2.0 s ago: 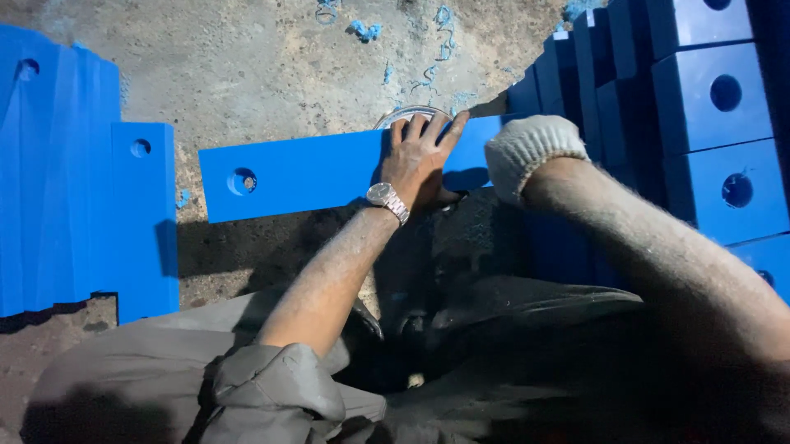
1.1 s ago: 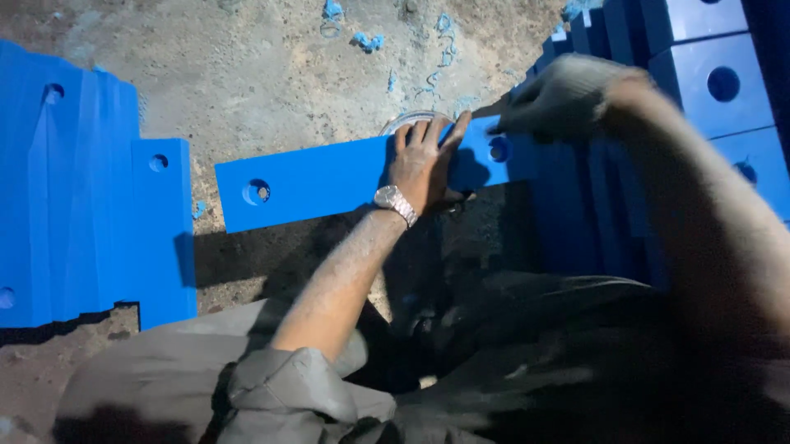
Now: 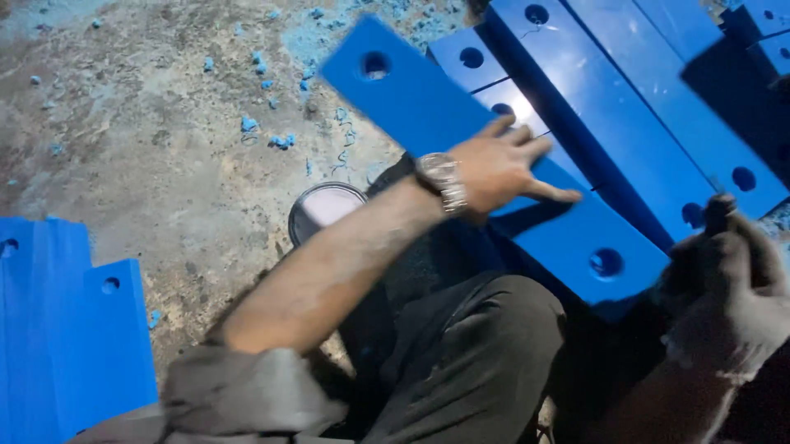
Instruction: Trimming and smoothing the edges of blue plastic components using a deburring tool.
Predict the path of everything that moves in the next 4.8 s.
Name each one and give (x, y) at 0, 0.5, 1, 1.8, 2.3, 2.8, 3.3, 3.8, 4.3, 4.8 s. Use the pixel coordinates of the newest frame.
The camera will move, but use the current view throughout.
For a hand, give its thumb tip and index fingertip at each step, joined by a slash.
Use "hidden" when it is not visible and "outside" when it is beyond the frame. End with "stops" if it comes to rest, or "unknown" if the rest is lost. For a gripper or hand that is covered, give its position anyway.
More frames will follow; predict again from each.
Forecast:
deburring tool: (721, 210) (657, 231) (570, 219) (375, 194) (393, 176) (358, 195) (375, 135) (381, 155) (389, 170) (386, 170)
blue plastic bar with two holes: (488, 163) (597, 125) (589, 108) stops
blue plastic bar with two holes: (123, 339) (123, 339) (123, 339) (123, 339) (127, 350) (187, 311) (252, 251) (255, 249) (258, 245) (266, 243)
left hand: (500, 187)/(579, 198) (548, 162)/(569, 169) (443, 207)/(444, 183) (223, 295)/(184, 309) (187, 314)/(120, 358) (238, 300)/(172, 308) (300, 274)/(278, 197) (362, 236)/(328, 174) (332, 211)/(338, 170) (362, 217)/(346, 167)
right hand: (723, 237)/(718, 219) (660, 235)/(667, 229) (584, 234)/(585, 219) (429, 204)/(427, 190) (466, 182)/(470, 170) (376, 197)/(360, 190) (371, 152)/(391, 142) (386, 172)/(380, 153) (391, 180)/(402, 168) (388, 170)/(401, 161)

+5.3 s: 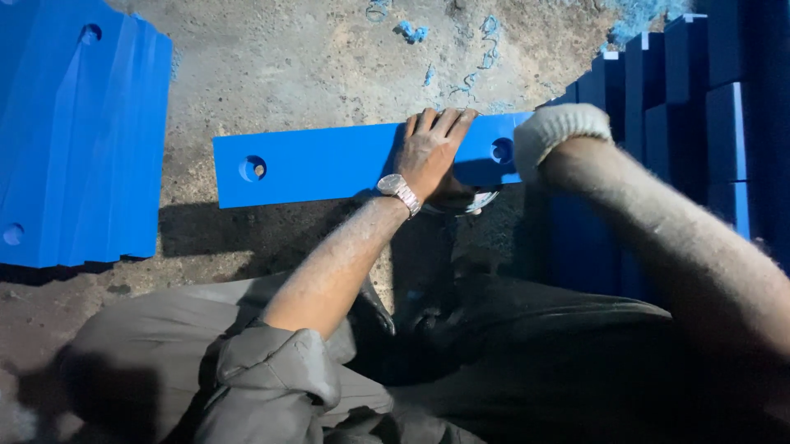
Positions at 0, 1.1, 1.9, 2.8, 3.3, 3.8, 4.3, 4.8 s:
deburring tool: hidden (523, 93) (543, 119) (549, 129) (548, 127) (546, 124) (583, 143) (747, 175)
blue plastic bar with two holes: (377, 159) (390, 159) (403, 168) (406, 168) (410, 166) (413, 166) (423, 171) (537, 162)
left hand: (451, 137)/(472, 108) (450, 193)/(479, 141) (433, 196)/(458, 127) (492, 187)/(496, 109) (482, 160)/(503, 106) (503, 188)/(503, 106) (444, 207)/(467, 119) (502, 216)/(593, 149)
right hand: (542, 167)/(539, 160) (520, 104)/(544, 99) (534, 133)/(553, 116) (560, 132)/(574, 132) (556, 172)/(558, 168) (558, 126)/(595, 135) (593, 152)/(613, 143) (665, 259)/(673, 210)

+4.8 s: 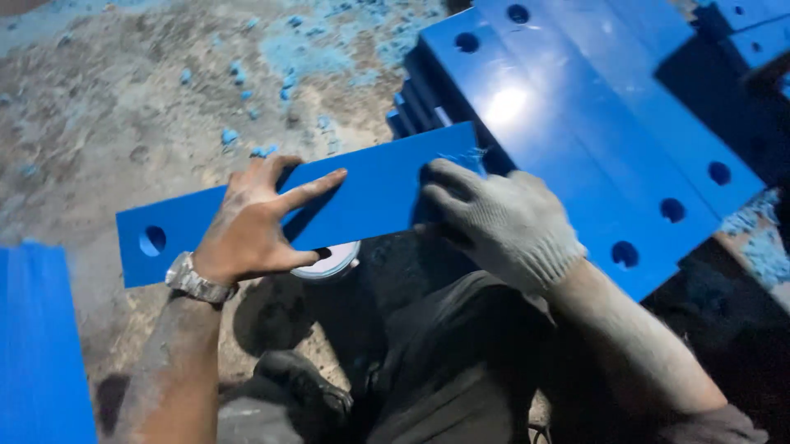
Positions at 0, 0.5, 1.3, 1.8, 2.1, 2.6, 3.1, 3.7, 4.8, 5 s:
deburring tool: (514, 131) (658, 95) (597, 48) (585, 48) (570, 37) hidden hidden hidden hidden hidden
blue plastic bar with two holes: (306, 203) (562, 86) (556, 28) (550, 19) outside outside hidden hidden hidden hidden
paint can with pale lid: (328, 259) (328, 259) (328, 259) (328, 259) (328, 259) (328, 259) (321, 235) (196, 251) (255, 253) (255, 253)
left hand: (322, 253)/(345, 174) (604, 109)/(616, 53) (482, 119)/(465, 65) (470, 100)/(448, 35) (372, 142)/(354, 98) (186, 310)/(167, 282) (230, 345)/(220, 334) (232, 385)/(221, 376) outside outside
right hand: (450, 229)/(433, 190) (655, 111)/(669, 86) (594, 66)/(593, 62) (571, 66)/(584, 35) (559, 48)/(573, 46) (365, 202)/(367, 186) (401, 263)/(403, 248) (318, 249)/(308, 240) unknown

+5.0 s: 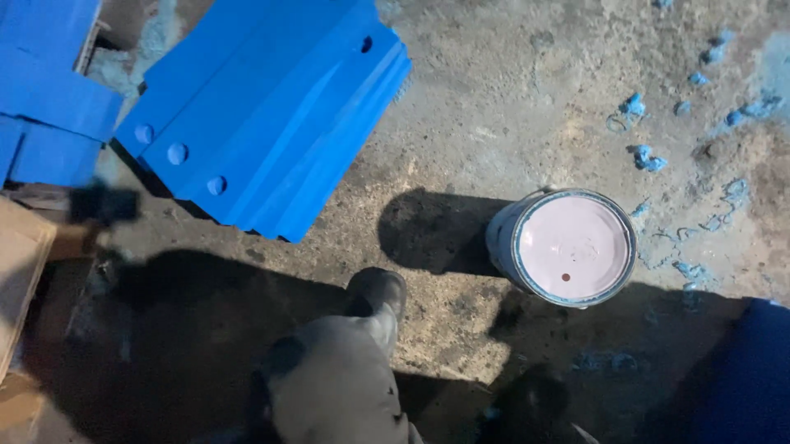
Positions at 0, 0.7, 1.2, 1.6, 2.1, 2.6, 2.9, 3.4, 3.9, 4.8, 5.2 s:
deburring tool: hidden (678, 381) (749, 330) (734, 290) (724, 290) (716, 261) (704, 286) (704, 265) (703, 244) (760, 275) (735, 278)
blue plastic bar with two holes: hidden (286, 76) (442, 145) (522, 204) (535, 204) (534, 207) (536, 207) (532, 200) (540, 204) (577, 241) (541, 220)
left hand: (339, 273)/(331, 263) (341, 100)/(291, 18) (448, 194)/(498, 105) (518, 257)/(595, 221) (599, 281)/(648, 215) (598, 255)/(672, 208) (612, 282)/(671, 208) (610, 280)/(665, 203) (611, 282)/(677, 205) (621, 253)/(626, 179) (590, 278)/(656, 218)
right hand: (682, 440)/(682, 414) (693, 400)/(691, 377) (743, 354)/(752, 334) (737, 309)/(746, 276) (714, 295)/(713, 274) (723, 277)/(734, 265) (722, 302)/(722, 297) (682, 268)/(688, 269) (707, 248)/(719, 258) (766, 286)/(762, 269) (751, 288)/(754, 275)

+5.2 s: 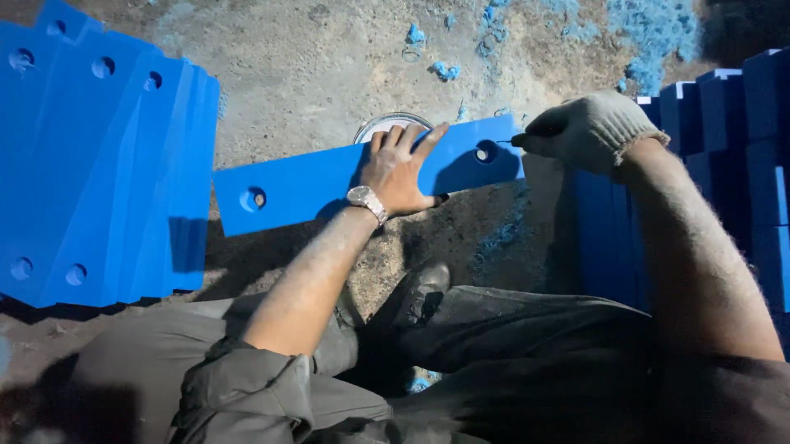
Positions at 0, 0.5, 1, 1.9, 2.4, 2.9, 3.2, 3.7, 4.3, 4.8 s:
deburring tool: (521, 141) (507, 132) (508, 166) (522, 138) (635, 225) outside outside outside outside (603, 219)
blue plastic bar with two holes: (370, 175) (372, 173) (373, 173) (380, 172) (375, 194) (777, 236) outside outside outside hidden
left hand: (435, 199)/(445, 126) (428, 191)/(437, 118) (446, 199)/(440, 120) (433, 193)/(442, 112) (365, 240)/(396, 176) (733, 292)/outside outside (657, 271)/(708, 198) (741, 247)/(758, 176) (424, 169)/(413, 147)
right hand: (531, 142)/(532, 131) (509, 138)/(516, 123) (528, 219)/(541, 200) (538, 137)/(544, 137) (632, 254)/(639, 231) outside outside outside outside (736, 233)/(753, 205)

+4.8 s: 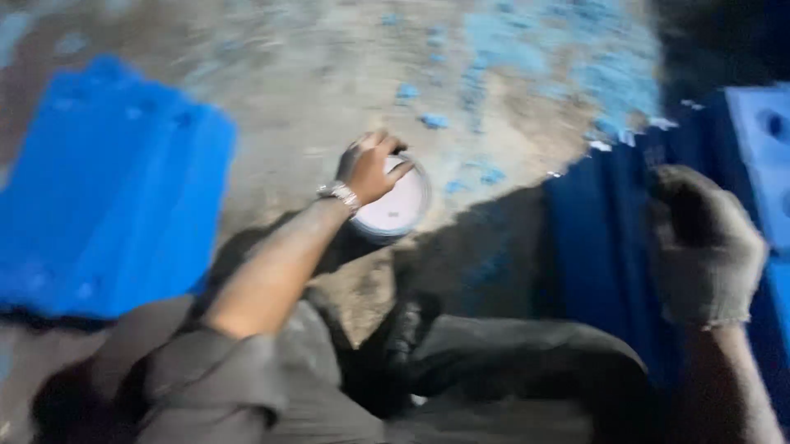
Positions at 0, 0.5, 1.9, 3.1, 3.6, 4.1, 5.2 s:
deburring tool: (569, 210) (388, 191) (500, 152) (483, 151) (482, 158) (477, 156) (462, 153)
blue plastic bar with two holes: (86, 197) (86, 197) (349, 172) (378, 176) (360, 187) (361, 207) (349, 206)
left hand: (409, 171)/(400, 152) (208, 182)/(162, 167) (392, 215)/(424, 156) (475, 257)/(466, 229) (378, 139)/(330, 101) (411, 180)/(400, 124) (421, 210)/(406, 137)
right hand: (663, 203)/(672, 177) (403, 204)/(390, 191) (499, 157)/(507, 154) (483, 157)/(495, 156) (487, 167)/(490, 163) (481, 164)/(485, 163) (463, 160)/(472, 149)

